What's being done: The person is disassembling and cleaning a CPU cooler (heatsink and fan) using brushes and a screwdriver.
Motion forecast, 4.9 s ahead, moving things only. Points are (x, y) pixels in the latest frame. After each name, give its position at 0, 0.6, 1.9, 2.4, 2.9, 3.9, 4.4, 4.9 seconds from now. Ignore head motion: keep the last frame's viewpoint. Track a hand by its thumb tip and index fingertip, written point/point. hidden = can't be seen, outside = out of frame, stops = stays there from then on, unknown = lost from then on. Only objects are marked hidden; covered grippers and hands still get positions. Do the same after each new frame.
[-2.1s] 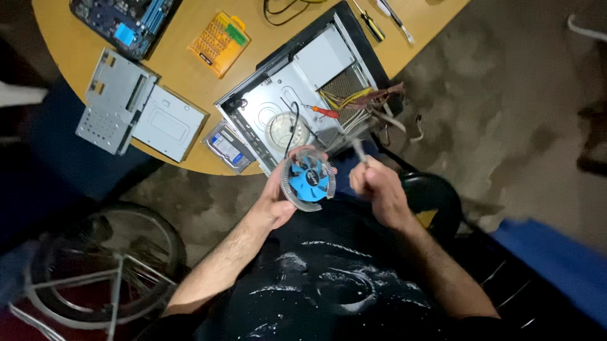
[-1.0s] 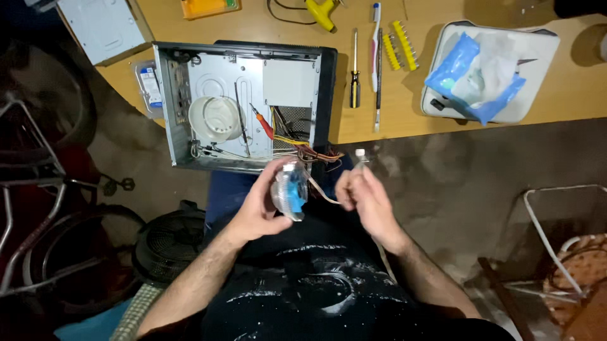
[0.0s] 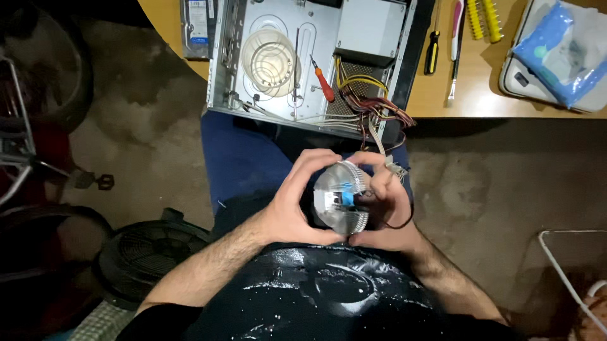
round CPU heatsink with blue fan: (341, 198) (325, 190) (334, 146) (319, 137) (305, 136) (340, 139) (324, 166) (318, 184)
metal retention clip: (394, 170) (417, 183) (349, 25) (361, 21) stops
orange-handled screwdriver: (322, 81) (322, 81) (322, 81) (325, 91) (311, 59) (397, 147) (386, 180) (382, 192)
left hand: (348, 239)/(338, 158) (318, 222)/(327, 150) (337, 192)/(339, 102) (331, 182)/(323, 97) (311, 188)/(307, 95) (339, 210)/(305, 92) (334, 217)/(304, 115) (315, 230)/(318, 144)
right hand: (346, 247)/(379, 204) (418, 203)/(427, 211) (356, 27)/(359, 24) (328, 77)/(325, 72) (312, 71)/(309, 57) (376, 147)/(369, 142) (352, 189)/(352, 181) (373, 200)/(351, 185)

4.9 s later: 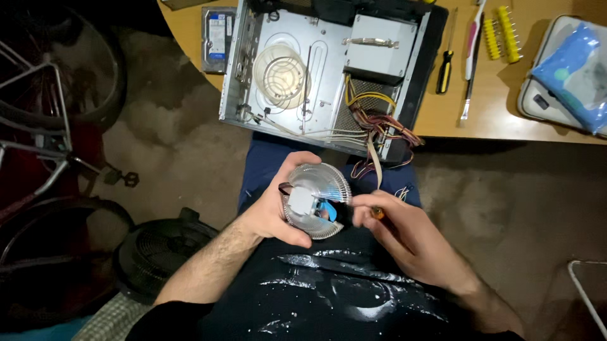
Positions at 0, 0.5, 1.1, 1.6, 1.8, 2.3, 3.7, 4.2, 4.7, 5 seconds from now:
round CPU heatsink with blue fan: (316, 201) (313, 201) (316, 206) (320, 213) stops
orange-handled screwdriver: (377, 213) (356, 232) (355, 231) (360, 237) (360, 235) (360, 236) (355, 232) (367, 236) (365, 234) hidden
left hand: (309, 245)/(318, 161) (314, 240)/(311, 168) (319, 249)/(312, 186) (323, 253)/(321, 193) (329, 246)/(324, 191) (335, 250)/(338, 195) (336, 253)/(338, 190) (333, 249)/(333, 188) (332, 249)/(333, 189) (335, 251)/(337, 195)
right hand: (368, 220)/(349, 203) (358, 242)/(359, 229) (360, 238)/(362, 229) (365, 229)/(375, 240) (365, 237)/(371, 237) (366, 238)/(375, 243) (364, 242)/(358, 230) (356, 234)/(351, 223) (355, 241)/(352, 221) (352, 236)/(346, 227)

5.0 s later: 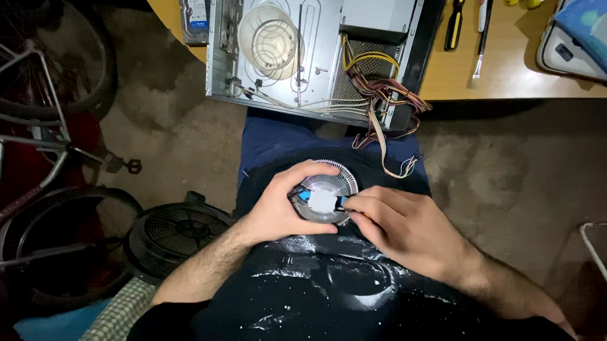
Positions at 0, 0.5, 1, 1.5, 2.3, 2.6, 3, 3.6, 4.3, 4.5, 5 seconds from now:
round CPU heatsink with blue fan: (323, 193) (318, 152) (308, 85) (305, 72) (303, 73) (296, 81) (305, 86) (314, 93) (334, 133) (340, 147) (332, 126)
orange-handled screwdriver: hidden hidden hidden hidden hidden hidden hidden hidden (392, 117) (394, 130) (369, 177)
small dark screw: hidden hidden hidden hidden (321, 81) (332, 66) (348, 43) (375, 6) stops
left hand: (338, 231)/(337, 173) (335, 187)/(326, 126) (330, 114)/(312, 56) (330, 94)/(307, 40) (326, 99)/(304, 46) (320, 101)/(292, 53) (327, 111)/(301, 59) (331, 123)/(292, 58) (341, 171)/(339, 86) (333, 182)/(341, 90) (347, 201)/(293, 98)
right hand: (354, 216)/(348, 207) (337, 163)/(339, 167) (328, 85)/(333, 85) (325, 77)/(329, 87) (326, 82)/(325, 82) (344, 65)/(342, 60) (382, 14)/(381, 11) (354, 103)/(348, 49) (361, 115)/(353, 83) (368, 132)/(359, 126) (364, 139)/(359, 129)

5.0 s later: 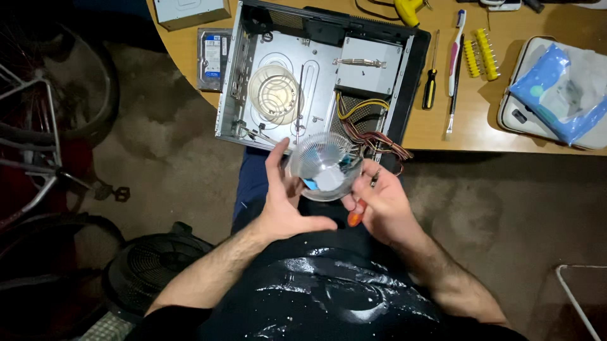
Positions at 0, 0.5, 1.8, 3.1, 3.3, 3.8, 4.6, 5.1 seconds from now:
round CPU heatsink with blue fan: (325, 167) (306, 188) (315, 211) (317, 210) (316, 210) (315, 209) (314, 209) (314, 175)
orange-handled screwdriver: (357, 213) (353, 217) (352, 234) (342, 227) (356, 231) (338, 226) (359, 228) (352, 187)
left hand: (337, 235)/(292, 142) (312, 226)/(296, 165) (318, 250)/(317, 192) (323, 245)/(322, 187) (324, 246)/(323, 187) (322, 245)/(321, 187) (322, 243)/(320, 186) (328, 209)/(318, 151)
right hand: (352, 179)/(348, 170) (341, 228)/(345, 235) (360, 238)/(349, 234) (355, 227)/(349, 217) (352, 236)/(353, 208) (351, 224)/(346, 213) (342, 226)/(340, 224) (343, 189)/(339, 183)

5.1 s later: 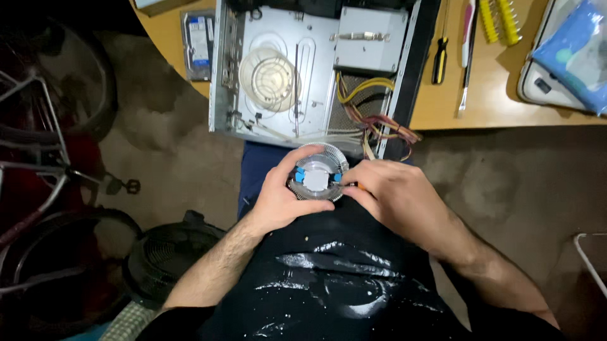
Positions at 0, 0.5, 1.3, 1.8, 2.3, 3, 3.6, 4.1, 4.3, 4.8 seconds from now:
round CPU heatsink with blue fan: (318, 173) (329, 102) (330, 95) (332, 92) (335, 86) (336, 85) (334, 84) (332, 83) (331, 81) (324, 79)
orange-handled screwdriver: (358, 186) (366, 153) (376, 105) (367, 97) (376, 90) (388, 81) (383, 85) (385, 84) (389, 81) (380, 63)
left hand: (334, 208)/(320, 148) (346, 137)/(332, 76) (343, 131)/(330, 71) (346, 128)/(333, 68) (347, 123)/(335, 64) (348, 120)/(335, 62) (346, 119)/(331, 60) (347, 120)/(332, 62) (346, 117)/(330, 58) (339, 108)/(318, 53)
right hand: (349, 188)/(344, 183) (356, 105)/(348, 106) (371, 110)/(371, 101) (371, 99)/(367, 101) (379, 87)/(373, 88) (378, 80)/(372, 73) (371, 94)/(370, 79) (374, 90)/(374, 78) (377, 87)/(376, 75) (388, 67)/(389, 64)

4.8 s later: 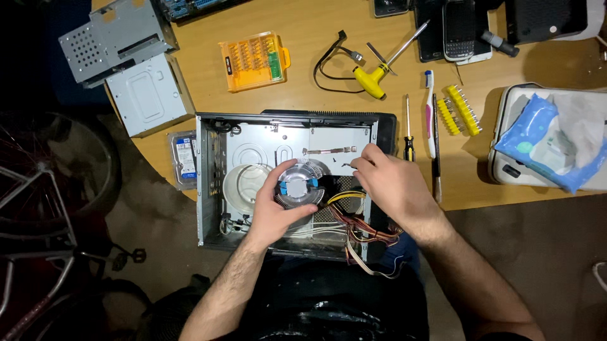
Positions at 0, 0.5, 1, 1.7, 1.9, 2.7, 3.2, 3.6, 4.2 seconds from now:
round CPU heatsink with blue fan: (301, 185) (299, 186) (296, 188) (296, 189) (297, 189) (278, 228) (259, 237) (258, 240) (263, 245)
orange-handled screwdriver: (351, 166) hidden hidden hidden hidden hidden hidden hidden (319, 221)
left hand: (318, 212)/(292, 161) (317, 214)/(291, 163) (317, 217)/(291, 165) (314, 217)/(290, 165) (316, 218)/(291, 166) (284, 260)/(266, 203) (268, 269)/(256, 209) (267, 269)/(256, 213) (270, 273)/(262, 215)
right hand: (359, 170)/(360, 166) (360, 167)/(357, 164) (356, 165)/(350, 161) (349, 163)/(346, 162) (351, 163)/(348, 163) (318, 223)/(308, 200) (318, 210)/(305, 198) (322, 212)/(304, 198) (339, 145)/(337, 140)

